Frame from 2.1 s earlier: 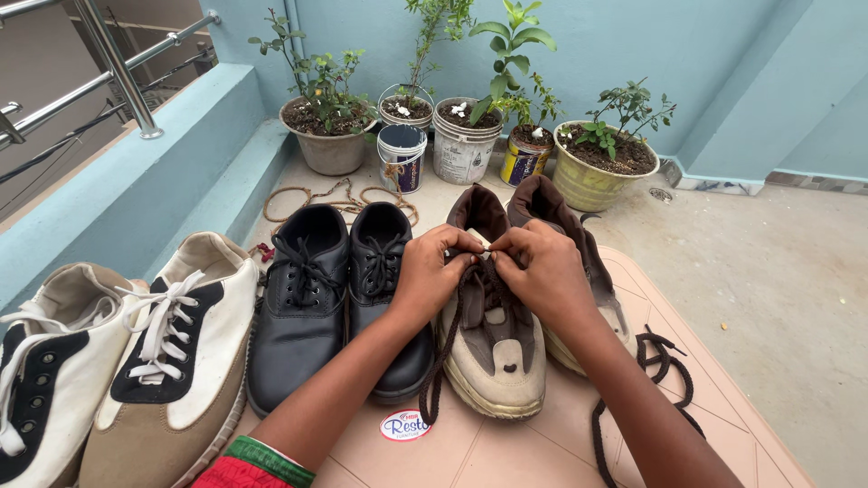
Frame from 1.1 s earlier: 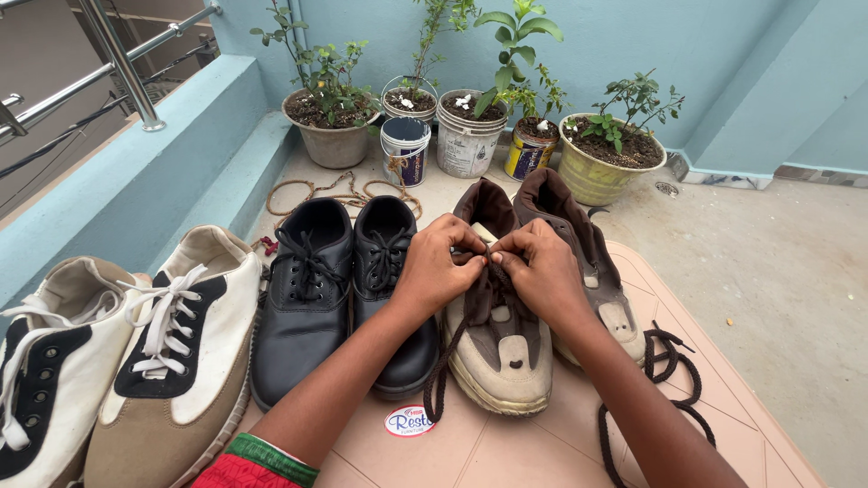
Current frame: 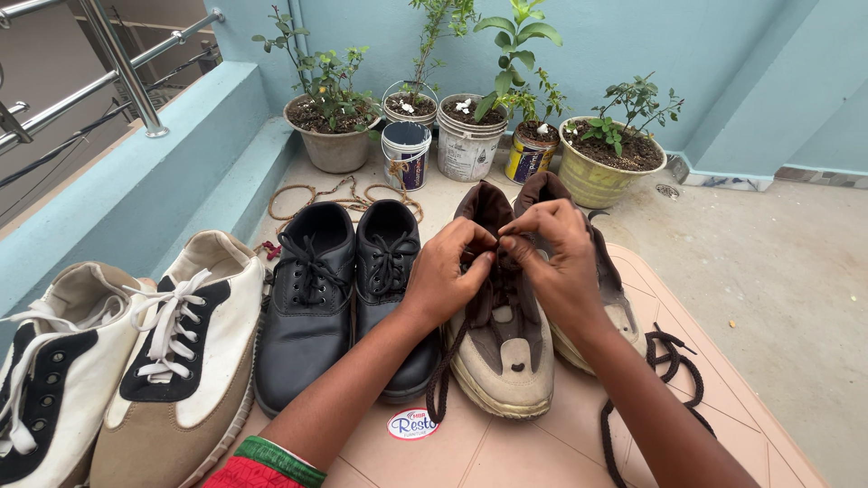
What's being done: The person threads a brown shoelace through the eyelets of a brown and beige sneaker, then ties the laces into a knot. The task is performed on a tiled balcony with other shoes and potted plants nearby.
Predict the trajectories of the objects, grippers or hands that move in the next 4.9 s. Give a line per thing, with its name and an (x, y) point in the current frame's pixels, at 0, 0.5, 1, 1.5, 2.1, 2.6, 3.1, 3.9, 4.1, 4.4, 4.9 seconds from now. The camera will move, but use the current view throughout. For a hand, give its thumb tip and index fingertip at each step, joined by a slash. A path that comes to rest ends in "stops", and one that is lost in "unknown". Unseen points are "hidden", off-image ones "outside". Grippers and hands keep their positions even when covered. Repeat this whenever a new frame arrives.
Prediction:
brown shoelace: (494, 268) (484, 277) (496, 263) (461, 256) (453, 249) (491, 257) (523, 229) (511, 250) (505, 276) (503, 275) (499, 266)
left hand: (489, 255)/(486, 242) (483, 235)/(478, 231) (491, 250)/(490, 240) (460, 224)/(461, 216) (481, 237)/(484, 234) (437, 215)/(437, 200) (490, 211)/(515, 185) (493, 246)/(489, 240) (529, 224)/(530, 186) (523, 223)/(520, 213) (485, 225)/(479, 222)
right hand: (501, 242)/(508, 234) (489, 261)/(490, 245) (514, 233)/(508, 224) (489, 257)/(489, 243) (498, 283)/(490, 266) (565, 203)/(560, 200) (600, 186)/(594, 176) (608, 184)/(601, 177) (543, 221)/(545, 205) (528, 231)/(539, 216) (521, 271)/(500, 242)

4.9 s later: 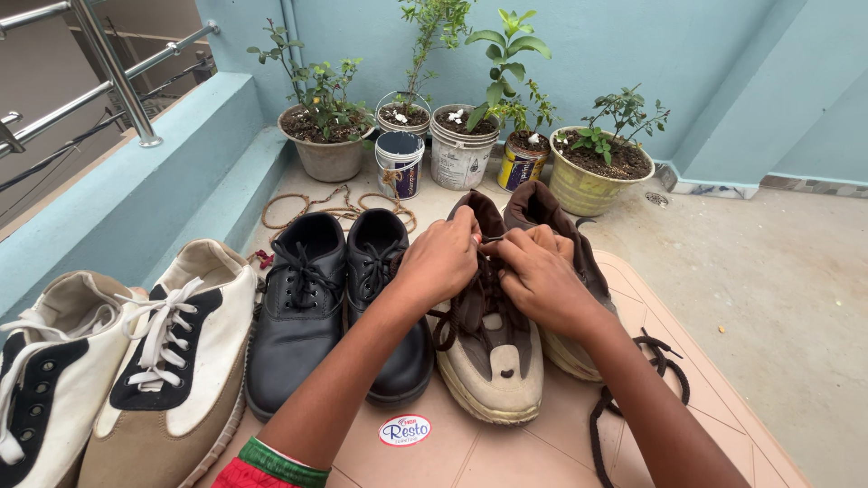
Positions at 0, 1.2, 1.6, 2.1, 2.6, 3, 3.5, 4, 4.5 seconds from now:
brown shoelace: (486, 274) (493, 281) (493, 281) (496, 281) (494, 280) (494, 281) (495, 280) (505, 262) (499, 286)
left hand: (472, 234)/(467, 231) (486, 259)/(487, 256) (487, 259)/(488, 256) (490, 262)/(494, 256) (492, 260)/(490, 259) (494, 264)/(494, 262) (496, 261)/(499, 253) (499, 256)/(502, 238) (523, 262)/(523, 238)
right hand: (507, 279)/(487, 251) (513, 266)/(510, 243) (510, 265)/(506, 243) (511, 266)/(507, 246) (513, 268)/(513, 257) (514, 261)/(510, 256) (515, 267)/(513, 259) (591, 205)/(593, 194) (562, 223)/(568, 190)

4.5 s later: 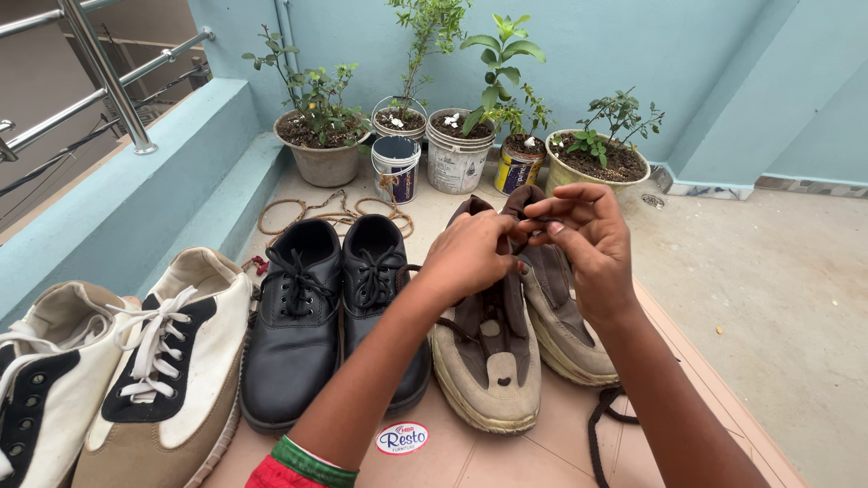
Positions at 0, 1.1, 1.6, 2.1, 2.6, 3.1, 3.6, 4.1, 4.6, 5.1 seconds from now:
brown shoelace: (494, 290) (492, 272) (489, 277) (489, 272) (492, 271) (487, 311) (494, 272) (489, 260) (498, 270) (494, 261)
left hand: (518, 265)/(517, 241) (448, 258)/(456, 254) (454, 265)/(459, 252) (446, 254)/(454, 252) (483, 250)/(478, 247) (510, 244)/(486, 239) (465, 201)/(445, 184) (469, 239)/(476, 225) (491, 247)/(494, 229) (486, 266)/(475, 263)
right hand: (555, 226)/(560, 193) (593, 205)/(573, 215) (502, 273)/(505, 257) (526, 266)/(525, 262) (520, 242)/(510, 251) (487, 284)/(469, 279) (526, 234)/(510, 244) (527, 239)/(517, 228) (516, 237)/(515, 235) (576, 206)/(567, 173)

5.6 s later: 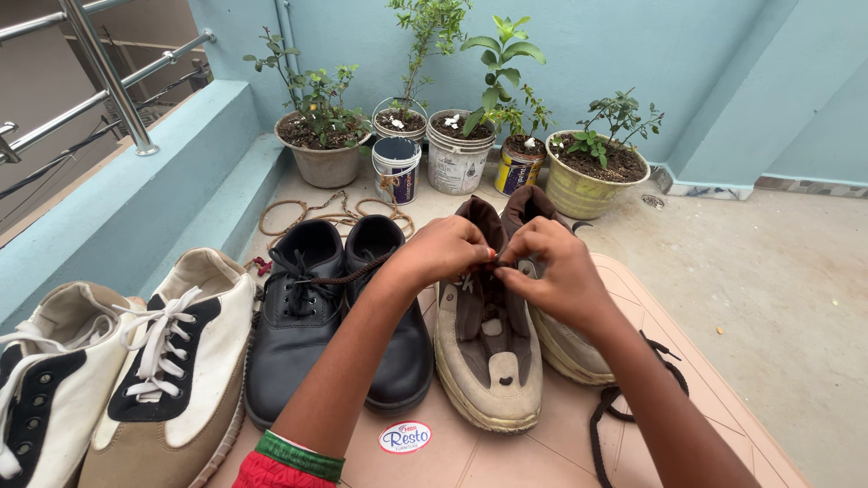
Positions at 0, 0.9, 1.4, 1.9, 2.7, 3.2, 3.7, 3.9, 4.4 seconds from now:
left hand: (490, 254)/(481, 258) (486, 255)/(484, 252) (466, 266)/(466, 258) (474, 276)/(463, 276) (467, 259)/(475, 243) (424, 242)/(438, 227) (475, 251)/(472, 250) (486, 256)/(490, 255) (482, 251)/(494, 241)
right hand: (504, 276)/(512, 263) (497, 278)/(514, 262) (525, 273)/(535, 269) (507, 257)/(504, 270) (509, 270)/(488, 271) (502, 274)/(499, 266) (512, 263)/(508, 257) (508, 265)/(507, 259) (507, 252)/(508, 246)

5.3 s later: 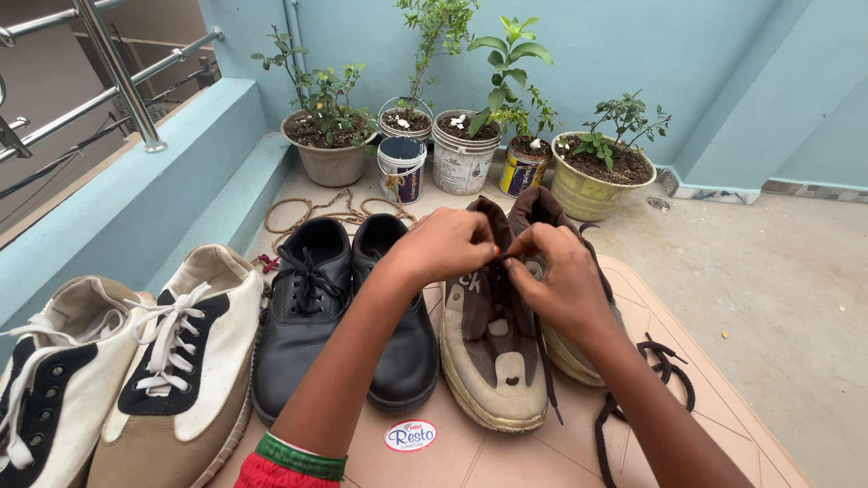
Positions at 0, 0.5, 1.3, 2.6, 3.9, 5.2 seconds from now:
left hand: (490, 252)/(484, 247) (490, 258)/(497, 253) (497, 260)/(489, 250) (481, 278)/(484, 249) (489, 266)/(504, 255) (485, 263)/(503, 251)
right hand: (510, 264)/(519, 254) (519, 253)/(517, 243) (513, 268)/(519, 252) (534, 280)/(544, 276) (528, 238)/(518, 220) (523, 265)/(513, 254)

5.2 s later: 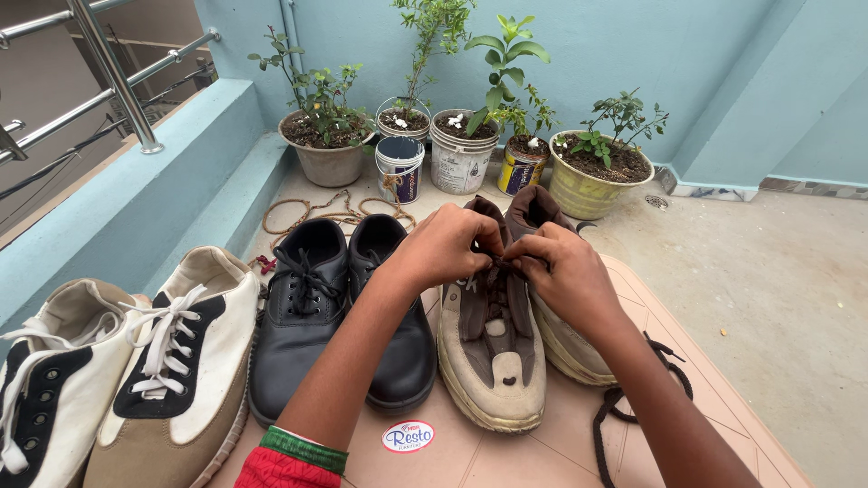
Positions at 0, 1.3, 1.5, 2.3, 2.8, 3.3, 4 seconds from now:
brown shoelace: (498, 270) (516, 264) (424, 237) (507, 271) (502, 270) (499, 271) (503, 262)
left hand: (481, 263)/(499, 250) (498, 256)/(510, 246) (504, 263)/(510, 262) (494, 265)/(496, 256) stops
right hand: (519, 264)/(509, 254) (520, 203)/(489, 206) (484, 192)/(453, 220) (518, 249)/(521, 238) (512, 260)/(508, 257) (510, 264)/(511, 259) (502, 290)/(504, 282)

